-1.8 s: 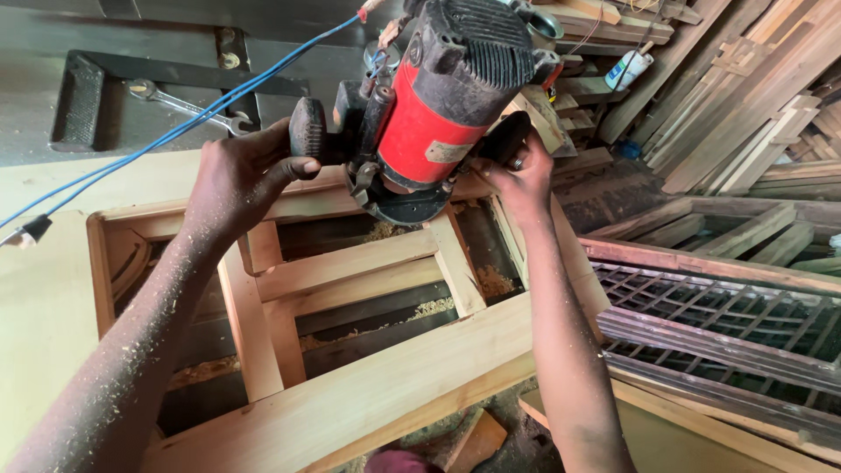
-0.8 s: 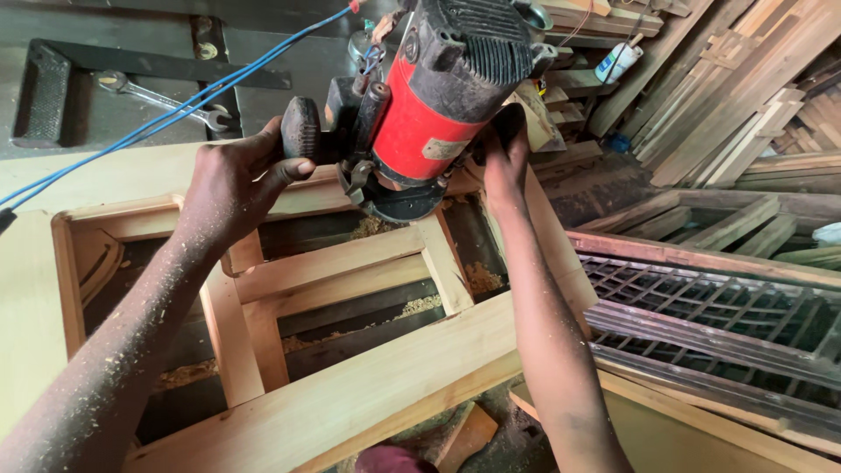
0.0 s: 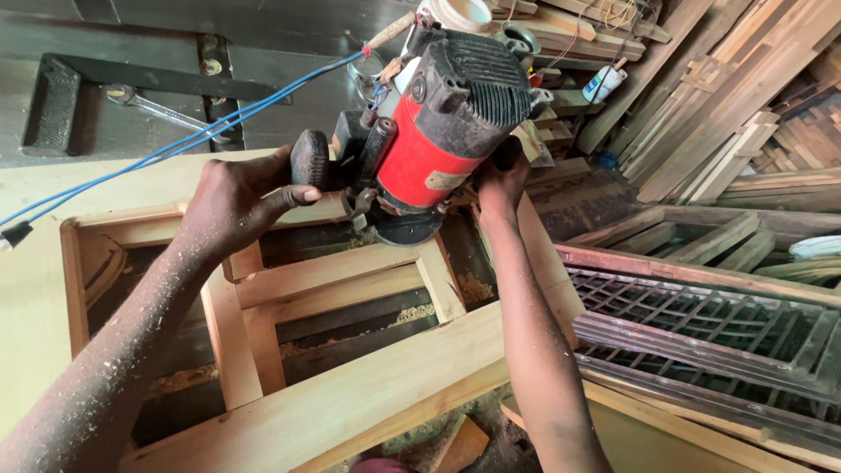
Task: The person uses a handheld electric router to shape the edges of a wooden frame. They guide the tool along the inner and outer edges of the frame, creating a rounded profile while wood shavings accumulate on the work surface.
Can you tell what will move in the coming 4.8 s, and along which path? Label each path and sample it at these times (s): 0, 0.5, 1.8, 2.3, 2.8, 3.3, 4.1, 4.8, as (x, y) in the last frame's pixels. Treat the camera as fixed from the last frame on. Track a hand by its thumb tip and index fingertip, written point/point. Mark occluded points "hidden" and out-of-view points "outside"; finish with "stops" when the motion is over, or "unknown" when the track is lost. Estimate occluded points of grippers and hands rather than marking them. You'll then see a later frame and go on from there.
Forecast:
red and black electric router: (435, 145) (439, 152) (434, 118) (432, 127) (435, 137) (408, 126) (440, 160) (452, 163)
left hand: (312, 199)/(294, 145) (314, 207)/(297, 157) (321, 164)/(299, 113) (315, 178)/(291, 130) (324, 186)/(300, 132) (278, 163)/(268, 126) (303, 208)/(290, 166) (309, 211)/(292, 152)
right hand: (484, 145)/(488, 144) (486, 146)/(492, 134) (486, 125)/(489, 125) (480, 127)/(486, 121) (485, 138)/(489, 133) (470, 150)/(476, 152) (506, 170)/(515, 156) (522, 173)/(532, 158)

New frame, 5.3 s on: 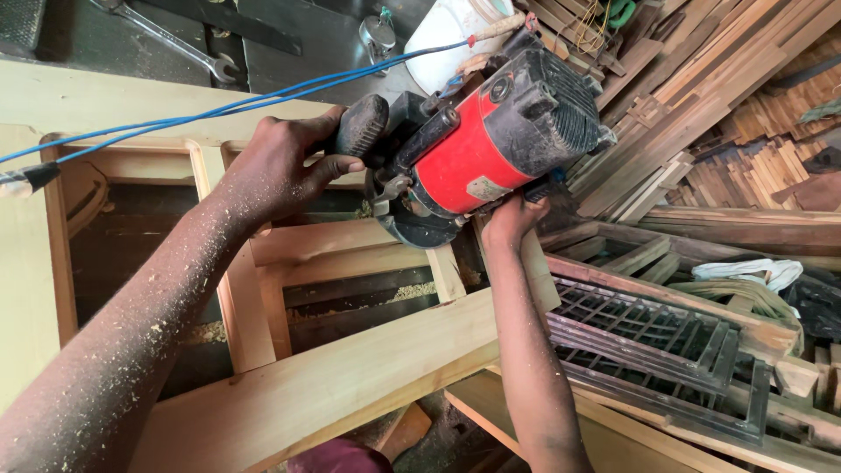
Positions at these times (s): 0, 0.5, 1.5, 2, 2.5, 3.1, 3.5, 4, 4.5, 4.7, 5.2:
red and black electric router: (474, 150) (473, 142) (464, 125) (457, 113) (453, 113) (470, 142) (474, 156) (473, 165) (470, 167) stops
left hand: (359, 167)/(343, 113) (357, 162)/(340, 106) (348, 140)/(334, 89) (348, 127)/(332, 73) (353, 121)/(326, 71) (365, 155)/(343, 113) (369, 169)/(349, 128) (365, 179)/(342, 129) (364, 183)/(343, 132) (363, 183)/(338, 130) (363, 171)/(352, 131)
right hand: (519, 171)/(533, 162) (518, 164)/(528, 159) (510, 149)/(518, 141) (504, 134)/(515, 124) (501, 134)/(511, 129) (516, 159)/(531, 150) (517, 174)/(530, 160) (517, 179)/(528, 171) (516, 184)/(527, 180) (514, 186)/(525, 179) (516, 205)/(527, 197)

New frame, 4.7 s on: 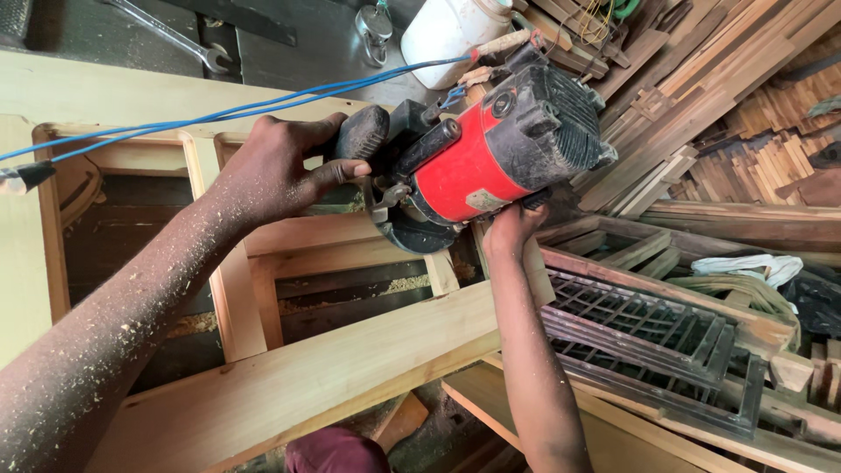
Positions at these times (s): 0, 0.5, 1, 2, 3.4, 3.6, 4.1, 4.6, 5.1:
red and black electric router: (473, 160) (470, 164) (476, 162) (473, 165) (424, 138) (413, 137) (388, 138) (363, 141) (361, 143)
left hand: (363, 174)/(339, 119) (364, 162)/(354, 121) (384, 104)/(375, 81) (386, 105)/(379, 79) (310, 138)/(287, 82) (297, 139)/(275, 90) (254, 158)/(223, 99) (231, 165)/(197, 107) (226, 163)/(190, 97)
right hand: (517, 180)/(528, 174) (518, 200)/(529, 192) (506, 240)/(517, 239) (504, 244)/(520, 235) (474, 179)/(482, 177) (465, 174)/(475, 168) (443, 176)/(456, 162) (428, 166)/(438, 162) (426, 169)/(441, 160)

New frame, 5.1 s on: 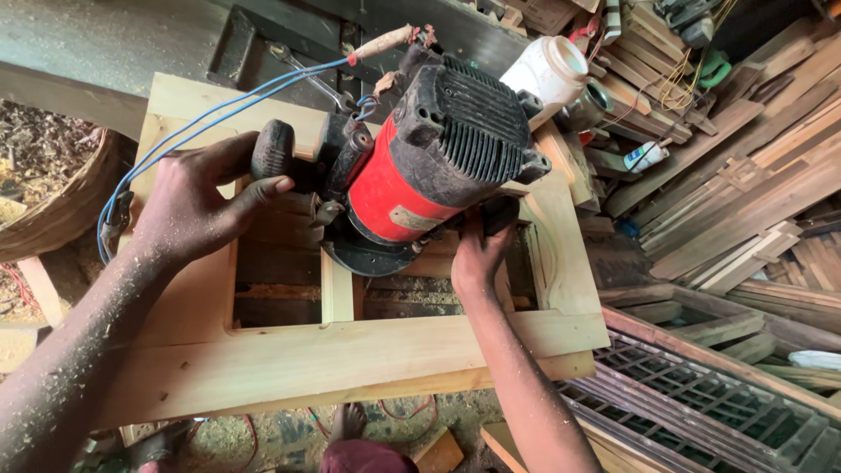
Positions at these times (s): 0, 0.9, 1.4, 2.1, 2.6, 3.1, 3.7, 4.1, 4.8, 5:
red and black electric router: (407, 179) (388, 176) (366, 173) (427, 187) (479, 185) (486, 187) (486, 189) (483, 191) (473, 194) (469, 197)
left hand: (286, 188)/(268, 135) (267, 171)/(246, 126) (238, 159)/(218, 116) (303, 195)/(291, 144) (372, 189)/(364, 143) (375, 190)/(368, 151) (391, 187)/(382, 141) (388, 183)/(376, 149) (371, 194)/(372, 154) (365, 198)/(365, 155)
right hand: (473, 207)/(488, 200) (457, 211)/(466, 208) (442, 209)/(455, 207) (500, 209)/(514, 200) (538, 218)/(554, 213) (542, 219)/(561, 215) (546, 221)/(562, 220) (542, 229)/(563, 228) (536, 230)/(554, 234) (534, 230)/(553, 233)

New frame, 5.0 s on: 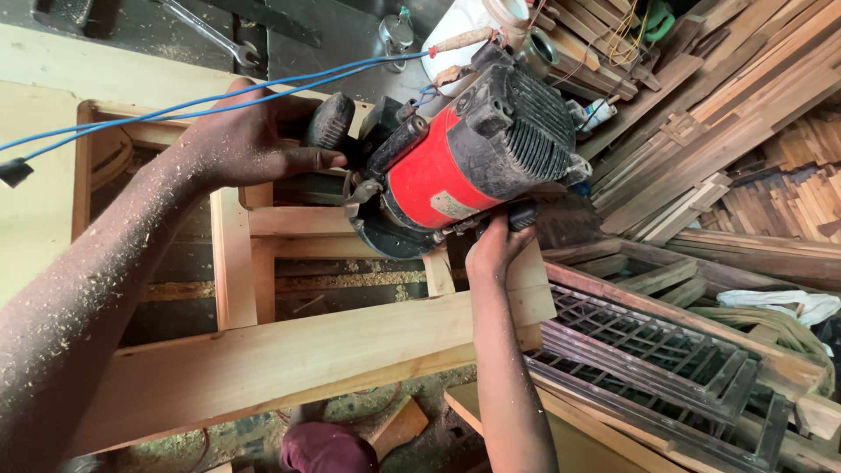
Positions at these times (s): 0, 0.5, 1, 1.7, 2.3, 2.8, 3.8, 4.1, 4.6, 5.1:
red and black electric router: (442, 168) (440, 166) (426, 162) (417, 160) (407, 161) (403, 154) (385, 155) (378, 155) (369, 154) (358, 147)
left hand: (334, 169)/(331, 121) (331, 169)/(324, 124) (309, 164)/(310, 120) (300, 164)/(305, 123) (278, 168)/(287, 116) (271, 165)/(276, 117) (249, 169)/(253, 124) (232, 170)/(239, 126) (217, 166)/(225, 124) (214, 169)/(226, 118)
right hand: (502, 201)/(520, 203) (500, 200)/(519, 195) (489, 198)/(508, 196) (483, 194)/(502, 192) (474, 189)/(492, 188) (470, 182)/(482, 178) (454, 182)/(462, 180) (448, 182)/(462, 182) (444, 178)/(460, 175) (434, 173)/(445, 170)

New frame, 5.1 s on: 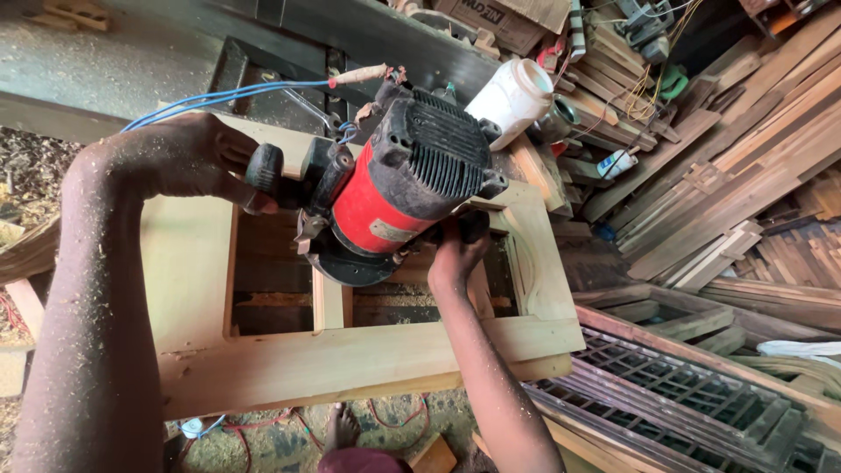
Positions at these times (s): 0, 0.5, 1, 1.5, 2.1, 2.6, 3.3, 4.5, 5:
red and black electric router: (381, 197) (377, 203) (362, 193) (357, 195) (373, 196) (369, 168) (354, 142) (366, 141) (358, 163)
left hand: (267, 217)/(277, 179) (260, 217)/(270, 169) (256, 195)/(261, 165) (284, 156)/(275, 131) (273, 193)/(248, 169) (285, 164)/(255, 133) (250, 130)/(238, 104) (273, 151)/(246, 136) (266, 163)/(248, 153)
right hand: (449, 217)/(459, 215) (443, 223)/(453, 218) (434, 229)/(443, 225) (421, 253)/(434, 256) (438, 217)/(447, 214) (440, 204)/(451, 197) (423, 171)/(429, 171) (426, 150)/(434, 158) (420, 179)/(428, 181)

